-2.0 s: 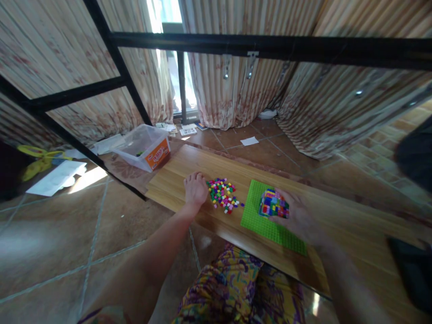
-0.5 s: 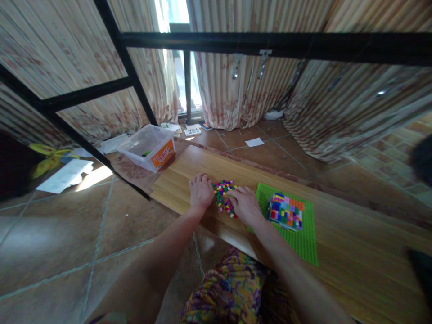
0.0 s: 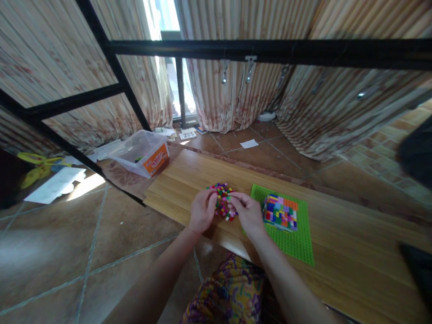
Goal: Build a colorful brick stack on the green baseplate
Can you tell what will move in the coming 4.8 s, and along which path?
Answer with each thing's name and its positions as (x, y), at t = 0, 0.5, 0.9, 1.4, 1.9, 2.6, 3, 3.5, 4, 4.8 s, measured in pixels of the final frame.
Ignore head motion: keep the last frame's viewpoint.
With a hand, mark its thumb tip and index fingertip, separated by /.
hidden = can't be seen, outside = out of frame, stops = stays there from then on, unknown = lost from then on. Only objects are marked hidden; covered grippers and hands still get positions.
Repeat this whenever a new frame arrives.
small lime green brick: (229, 198) (242, 209) (306, 220) (292, 209) (294, 210) hidden hidden hidden hidden hidden
left hand: (215, 194)/(218, 192) (236, 206)/(236, 211) (225, 197)/(231, 197) (225, 197)/(230, 197) (222, 195)/(226, 193) (209, 185)/(210, 184) (210, 189)/(213, 187) (213, 192)/(218, 189) (220, 192)/(219, 191) (254, 213)/(247, 208)
right hand: (230, 197)/(228, 196) (245, 208)/(241, 206) (307, 220)/(306, 218) (298, 212)/(290, 210) (299, 215)/(292, 212) (294, 205)/(296, 203) (292, 206)/(297, 203) (305, 209)/(303, 209) (308, 219)/(308, 217) (257, 212)/(252, 210)

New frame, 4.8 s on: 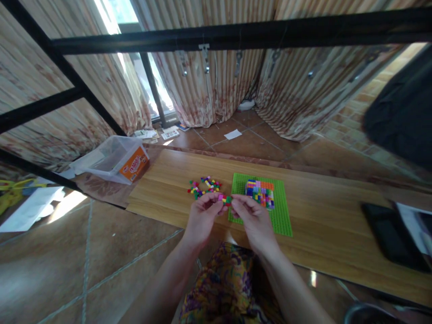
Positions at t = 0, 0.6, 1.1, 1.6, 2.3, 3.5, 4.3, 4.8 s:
small pink brick: (221, 197) (210, 203) (203, 208) (215, 209) (208, 207) (273, 191) hidden hidden
small dark green brick: (229, 200) (221, 214) hidden hidden hidden hidden hidden hidden
left hand: (229, 202)/(224, 198) (225, 213)/(221, 214) (209, 208)/(207, 209) (220, 210)/(217, 210) (213, 211)/(209, 206) (260, 212)/(261, 196) (270, 213)/(272, 192) (269, 210)/(270, 192)
right hand: (232, 200)/(230, 199) (222, 212)/(220, 214) (221, 205)/(218, 205) (216, 207)/(213, 209) (215, 198)/(210, 197) (275, 194)/(272, 190) (275, 195)/(269, 190) (273, 201)/(266, 190)

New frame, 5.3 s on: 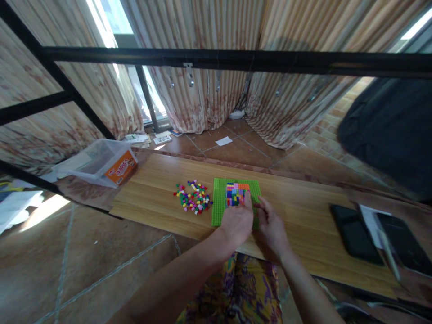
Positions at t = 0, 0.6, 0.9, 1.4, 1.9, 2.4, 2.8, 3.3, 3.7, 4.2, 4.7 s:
left hand: (244, 219)/(247, 194) (191, 221)/(193, 212) (202, 214)/(202, 209) (202, 207)/(204, 207) (201, 211)/(206, 206) (207, 209)/(209, 211) (247, 195)/(246, 197) (248, 194)/(246, 196) (248, 195)/(247, 195) (247, 197)/(246, 200) (226, 196)/(232, 191)
right hand: (258, 209)/(256, 198) (259, 220)/(261, 213) (254, 223)/(257, 215) (256, 221)/(257, 216) stops

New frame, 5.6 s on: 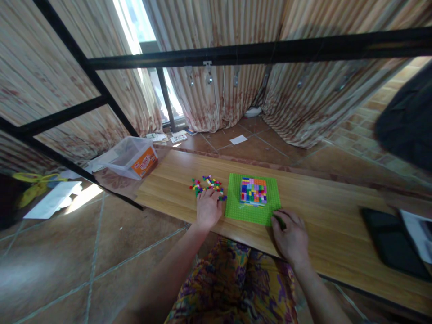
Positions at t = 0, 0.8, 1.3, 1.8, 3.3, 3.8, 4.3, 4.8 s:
left hand: (218, 201)/(222, 196) (208, 195)/(211, 193) (217, 183)/(220, 183) (218, 182)/(220, 184) (256, 189)/(257, 193) (257, 187)/(256, 191) (255, 185)/(254, 188) (260, 185)/(258, 188)

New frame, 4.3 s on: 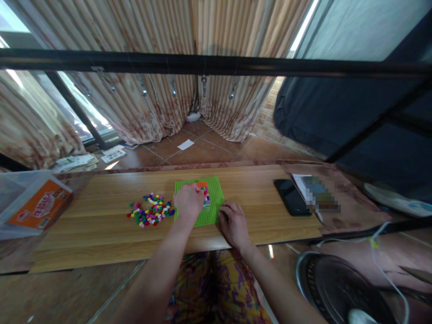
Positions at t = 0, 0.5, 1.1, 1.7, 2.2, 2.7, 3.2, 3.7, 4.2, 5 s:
left hand: (199, 191)/(199, 193) (202, 190)/(202, 193) (203, 197)/(204, 191) (204, 195)/(204, 189) (152, 227)/(157, 223) (153, 220)/(158, 216) (160, 211)/(164, 210) (149, 217)/(155, 218) (161, 211)/(165, 212) (163, 205)/(166, 208)

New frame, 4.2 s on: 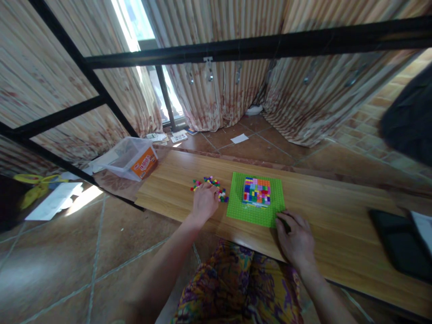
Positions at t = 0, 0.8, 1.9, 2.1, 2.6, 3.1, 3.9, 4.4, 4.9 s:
left hand: (217, 193)/(219, 195) (219, 188)/(220, 192) (260, 190)/(260, 193) (260, 194)/(260, 195) (252, 194)/(258, 185) (211, 187)/(213, 180) (176, 179)/(177, 176) stops
right hand: (278, 220)/(276, 215) (278, 219)/(274, 215) (278, 219)/(274, 214) (278, 219)/(274, 214) (278, 219)/(274, 214) (278, 209)/(274, 200) (266, 198)/(261, 189) (262, 199)/(259, 190) (262, 200)/(258, 189)

